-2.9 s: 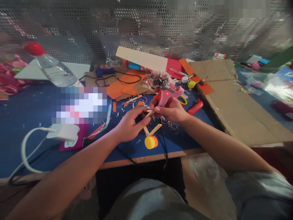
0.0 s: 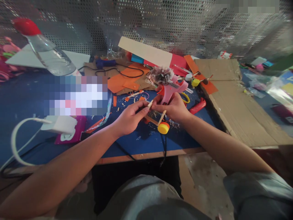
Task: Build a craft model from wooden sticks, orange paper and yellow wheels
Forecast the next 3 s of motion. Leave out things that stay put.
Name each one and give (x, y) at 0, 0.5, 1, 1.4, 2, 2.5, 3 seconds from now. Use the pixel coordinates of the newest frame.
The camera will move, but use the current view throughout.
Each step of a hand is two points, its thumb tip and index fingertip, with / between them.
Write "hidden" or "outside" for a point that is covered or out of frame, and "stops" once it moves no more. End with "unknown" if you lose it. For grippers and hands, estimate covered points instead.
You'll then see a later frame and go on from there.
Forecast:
pink hot glue gun: (170, 92) (170, 92) (169, 92) (168, 93) (168, 91) (165, 93) (164, 96)
right hand: (150, 109)/(155, 94) (150, 109)/(154, 93) (152, 111)/(153, 94) (153, 115)/(153, 96) (149, 109)/(153, 92) (150, 110)/(152, 94) (151, 116)/(151, 102)

